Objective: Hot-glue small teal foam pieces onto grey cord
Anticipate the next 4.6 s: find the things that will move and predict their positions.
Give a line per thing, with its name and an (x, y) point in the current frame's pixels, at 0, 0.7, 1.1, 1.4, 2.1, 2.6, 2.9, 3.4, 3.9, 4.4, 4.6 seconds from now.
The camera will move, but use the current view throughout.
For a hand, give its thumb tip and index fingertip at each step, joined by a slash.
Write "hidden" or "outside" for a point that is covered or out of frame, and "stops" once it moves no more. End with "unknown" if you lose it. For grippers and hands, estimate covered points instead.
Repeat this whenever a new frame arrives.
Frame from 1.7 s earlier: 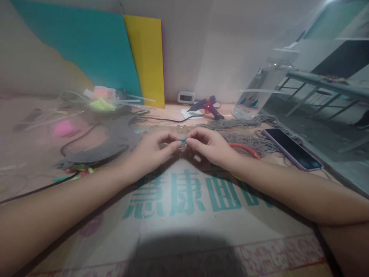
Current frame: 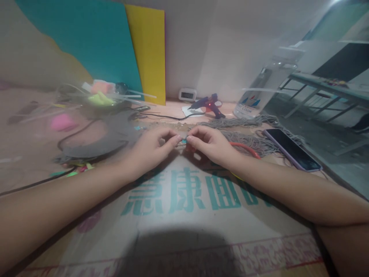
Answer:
grey cord with teal foam piece: (184, 142) (185, 142) (185, 141) (184, 141) (183, 144) (183, 142) (184, 142) (183, 140) (183, 140) (189, 151) (187, 146)
left hand: (182, 137)/(179, 145) (183, 141)/(179, 150) (184, 141)/(181, 146) (184, 140)/(180, 143) (183, 140)/(182, 140) (182, 139)/(179, 141) (184, 142)/(182, 142) (182, 140)/(178, 145) (180, 138)/(175, 145) (188, 150)/(182, 157) (184, 143)/(178, 151)
right hand: (186, 138)/(188, 142) (185, 138)/(189, 140) (185, 139)/(188, 141) (185, 141)/(187, 143) (184, 142)/(186, 146) (182, 152)/(178, 135) (184, 145)/(183, 143) (184, 141)/(184, 141) (188, 137)/(185, 128) (187, 140)/(181, 134) (192, 135)/(183, 123)

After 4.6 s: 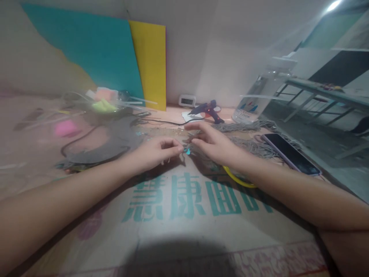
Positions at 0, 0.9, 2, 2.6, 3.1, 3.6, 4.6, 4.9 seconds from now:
grey cord with teal foam piece: (187, 151) (183, 144) (180, 138) stops
blue hot glue gun: (206, 109) (207, 110) (218, 146) stops
left hand: (184, 148)/(179, 157) (181, 142)/(173, 150) (178, 136)/(170, 146) stops
right hand: (192, 140)/(183, 129) (205, 118)/(209, 115) (207, 152)/(209, 155) (208, 151)/(213, 152) stops

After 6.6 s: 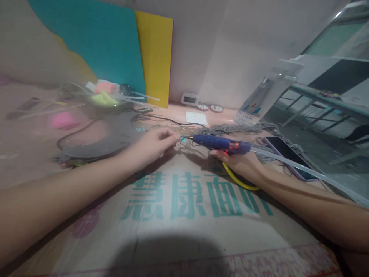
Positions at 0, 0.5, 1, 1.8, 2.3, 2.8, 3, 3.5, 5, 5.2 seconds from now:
blue hot glue gun: (223, 144) (223, 143) (223, 144) (223, 144) (226, 148) (213, 116) (210, 109) (197, 105) (196, 100) (198, 106)
right hand: (210, 149)/(214, 148) (210, 148)/(212, 145) (211, 148)/(213, 147) (209, 150)/(214, 151) (212, 152)/(218, 157) unknown

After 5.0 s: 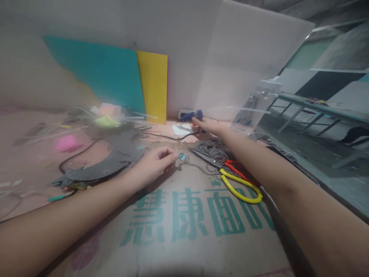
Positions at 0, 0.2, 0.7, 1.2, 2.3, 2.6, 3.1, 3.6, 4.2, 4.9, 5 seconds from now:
grey cord with teal foam piece: (182, 157) (182, 157) (183, 159) (185, 163) (183, 159) (183, 159) (184, 159) (184, 158) (187, 165) stops
blue hot glue gun: (192, 116) (194, 121) stops
left hand: (180, 154)/(174, 163) (180, 154)/(173, 163) (180, 155)/(174, 163) (181, 160)/(176, 166) (180, 157)/(174, 164) (180, 157)/(175, 164) (180, 156)/(175, 164) (183, 156)/(177, 163) (186, 164)/(181, 171) (186, 167)/(183, 172) (186, 167)/(183, 172)
right hand: (192, 120)/(194, 127) (193, 125)/(195, 128) (202, 136)/(201, 127) (189, 164)/(184, 151) (188, 166)/(188, 166) (190, 161)/(189, 162) (189, 162)/(187, 156) (191, 155)/(189, 159) (189, 162)/(191, 166) stops

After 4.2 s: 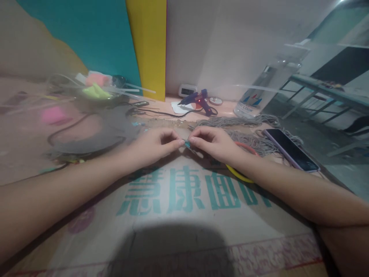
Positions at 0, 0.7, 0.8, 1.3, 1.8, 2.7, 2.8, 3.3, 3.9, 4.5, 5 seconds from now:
left hand: (186, 142)/(179, 149) (185, 144)/(182, 150) (185, 145)/(181, 150) (182, 146)/(180, 150) (185, 148)/(181, 151) (176, 129)/(170, 134) (172, 126)/(167, 132) (176, 130)/(170, 135) (176, 129)/(169, 134) (177, 129)/(168, 135) (176, 126)/(167, 137)

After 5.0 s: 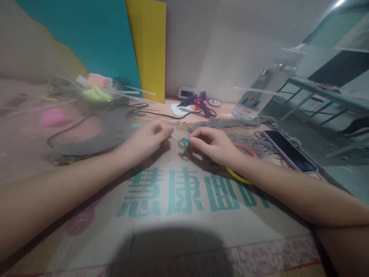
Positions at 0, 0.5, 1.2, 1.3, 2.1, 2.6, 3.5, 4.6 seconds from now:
grey cord with teal foam piece: (184, 143) (185, 144) (187, 142) (188, 141) (181, 134) (185, 138) (185, 148) (179, 131)
left hand: (175, 128)/(166, 139) (179, 134)/(180, 136) (181, 139)/(178, 148) (182, 137)/(180, 143) (178, 134)/(174, 139) (181, 140)/(176, 145) (181, 150)/(178, 155) (176, 134)/(171, 139)
right hand: (188, 140)/(189, 143) (188, 140)/(189, 144) (191, 135)/(188, 138) (190, 137)/(189, 140) (192, 134)/(196, 153) (193, 131)/(186, 125) (189, 142)/(185, 137) (218, 104)/(223, 120)

